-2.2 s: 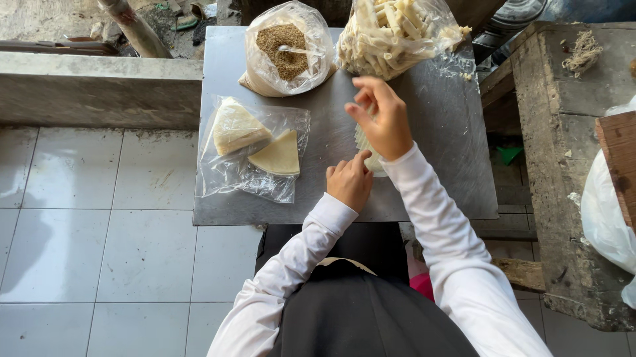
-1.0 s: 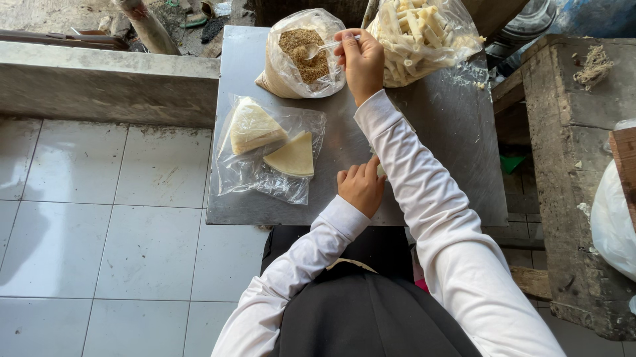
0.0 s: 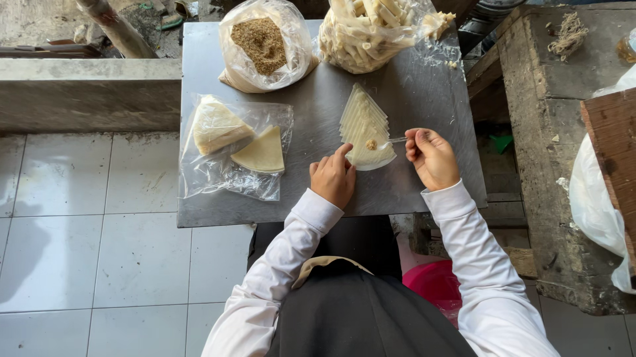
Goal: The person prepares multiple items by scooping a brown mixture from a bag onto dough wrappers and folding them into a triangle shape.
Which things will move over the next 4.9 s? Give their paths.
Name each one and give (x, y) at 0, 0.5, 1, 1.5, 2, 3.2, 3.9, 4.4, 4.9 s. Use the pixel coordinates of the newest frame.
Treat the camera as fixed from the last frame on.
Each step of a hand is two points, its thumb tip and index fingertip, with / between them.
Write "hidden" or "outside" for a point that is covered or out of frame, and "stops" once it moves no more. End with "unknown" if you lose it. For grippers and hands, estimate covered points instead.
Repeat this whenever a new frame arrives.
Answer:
small clear plastic spoon: (390, 141) (385, 150) (379, 103) (268, 37) stops
left hand: (352, 167)/(349, 146) (355, 165)/(354, 143) (361, 163)/(359, 140) (365, 162)/(361, 142) (358, 159)/(361, 138) (362, 169)/(371, 142) (356, 145)/(358, 122) (356, 146)/(366, 130) (363, 149)/(368, 133)
right hand: (420, 131)/(409, 134) (410, 144)/(403, 145) (416, 102)/(401, 98) (255, 47)/(258, 16) (396, 147)/(399, 138) (380, 155)/(373, 149) (372, 144)/(376, 136) (374, 146)/(379, 140) (379, 145)/(378, 143)

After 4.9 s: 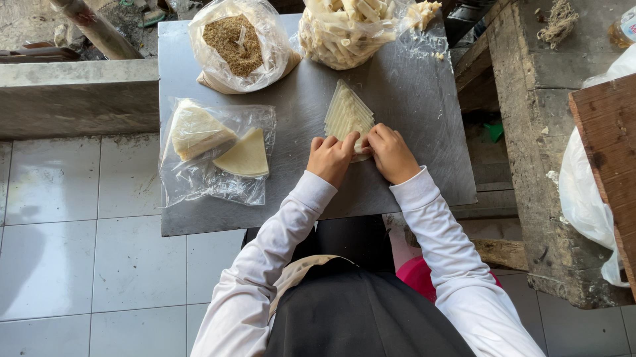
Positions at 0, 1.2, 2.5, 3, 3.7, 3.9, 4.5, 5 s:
left hand: (353, 152)/(356, 135) (347, 143)/(346, 130) (345, 138)/(342, 121) (341, 141)/(351, 128) (343, 145)/(347, 129) (344, 140)/(350, 127) (348, 143)/(345, 125) (350, 139)/(347, 123)
right hand: (369, 147)/(368, 144) (365, 142)/(367, 138) (359, 138)/(365, 131) (368, 141)/(367, 136) (362, 141)/(365, 135) (365, 141)/(365, 136) (362, 136)/(368, 131) (357, 140)/(360, 132)

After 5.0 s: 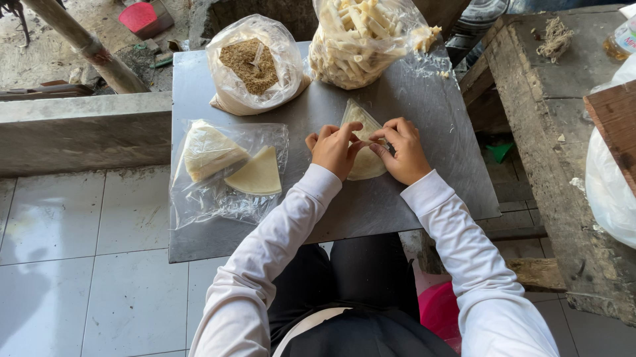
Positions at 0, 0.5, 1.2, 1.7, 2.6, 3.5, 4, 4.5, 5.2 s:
small clear plastic spoon: (258, 56) (258, 56) (272, 58) (277, 54) (319, 65) (381, 153) (396, 144) (260, 45) (253, 51)
left hand: (364, 144)/(360, 128) (361, 173)/(348, 142) (352, 169)/(348, 153) (358, 165)/(353, 157) (349, 175)/(349, 139) (349, 167)/(350, 144) (351, 167)/(351, 141) (360, 156)/(354, 137) (358, 162)/(364, 137)
right hand: (371, 145)/(374, 136) outside (281, 29)/(277, 38) (309, 37)/(298, 44) (364, 51)/(353, 54) (408, 138)/(400, 143) (432, 135)/(423, 137) (278, 30)/(275, 33) (384, 126)/(385, 115)

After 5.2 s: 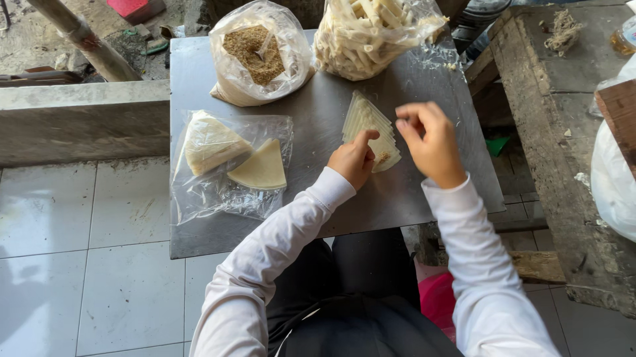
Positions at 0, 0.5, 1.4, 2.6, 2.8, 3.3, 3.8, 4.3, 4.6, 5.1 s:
triangular dough wrapper: (383, 151) (384, 151) (382, 153) (374, 149) stops
left hand: (369, 159)/(376, 134) (372, 160)/(377, 134) (379, 163)/(385, 143) (373, 152)/(364, 132) (369, 148)/(371, 125) (367, 147)/(358, 124) (361, 147)/(365, 128) (361, 149)/(365, 127) (368, 147)/(361, 128) (365, 147)/(359, 112)
right hand: (398, 122)/(399, 112) (400, 157)/(404, 154) (385, 167)/(381, 156) (380, 149)/(386, 144) (378, 149)/(382, 144) (376, 145)/(381, 139) (379, 146)/(382, 139) (379, 146)/(382, 140) (378, 144)/(382, 139) (377, 153)/(382, 142)

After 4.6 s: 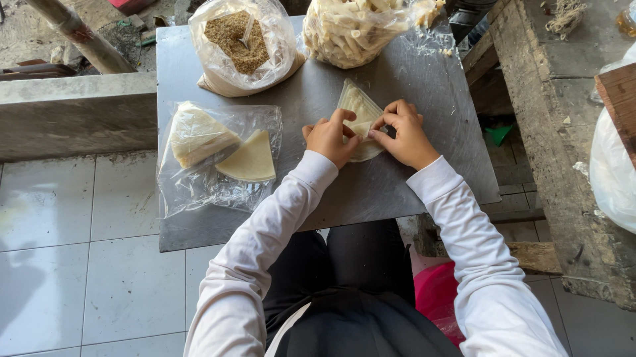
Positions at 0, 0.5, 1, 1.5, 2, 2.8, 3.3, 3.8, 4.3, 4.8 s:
small clear plastic spoon: (247, 32) (247, 32) (247, 32) (247, 32) (247, 32) (248, 36) (259, 36) (268, 31) (313, 57) (380, 129)
triangular dough wrapper: (362, 136) (363, 136) (363, 137) (356, 122) (366, 108) hidden hidden hidden hidden hidden
left hand: (359, 138)/(351, 118) (356, 139)/(349, 102) (356, 140)/(354, 121) (340, 116)/(335, 95) (348, 146)/(344, 112) (341, 145)/(340, 125) (342, 157)/(345, 144) (345, 153)/(346, 143) (336, 154)/(330, 121) (343, 155)/(331, 124)
right hand: (370, 135)/(374, 130) (369, 144)/(374, 132) (368, 137)/(374, 130) (358, 101)/(367, 96) (369, 109)/(368, 104) (235, 33)/(237, 19) (271, 6)/(266, 21) (296, 7)/(285, 17) (355, 38)/(344, 44) (413, 112)/(401, 118)

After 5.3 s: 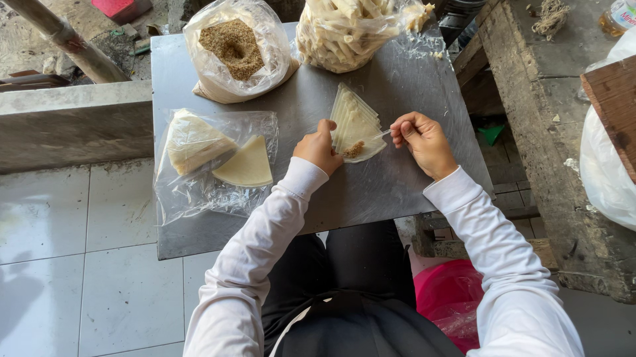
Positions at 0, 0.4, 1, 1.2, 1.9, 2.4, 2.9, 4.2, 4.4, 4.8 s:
small clear plastic spoon: (372, 140) (389, 129) (245, 42) (242, 47) (242, 40) stops
triangular dough wrapper: (356, 135) (356, 135) (356, 135) (356, 135) (356, 135) (367, 139) (373, 143) (370, 144) (366, 139) (364, 140)
left hand: (337, 155)/(332, 126) (335, 153)/(331, 125) (333, 155)/(327, 125) (335, 155)/(327, 128) (347, 164)/(335, 133) (349, 160)/(330, 131) (357, 150)/(337, 126) (359, 150)/(365, 136) (353, 144)/(356, 125) (352, 144)/(357, 126)
right hand: (403, 123)/(395, 129) (425, 115)/(415, 121) (243, 20)/(251, 25) (234, 34)/(235, 17) (386, 146)/(392, 138) (384, 144)/(388, 139) (379, 147)/(385, 137) (373, 157)/(371, 147) (369, 143)/(368, 136) (370, 142)/(369, 133)

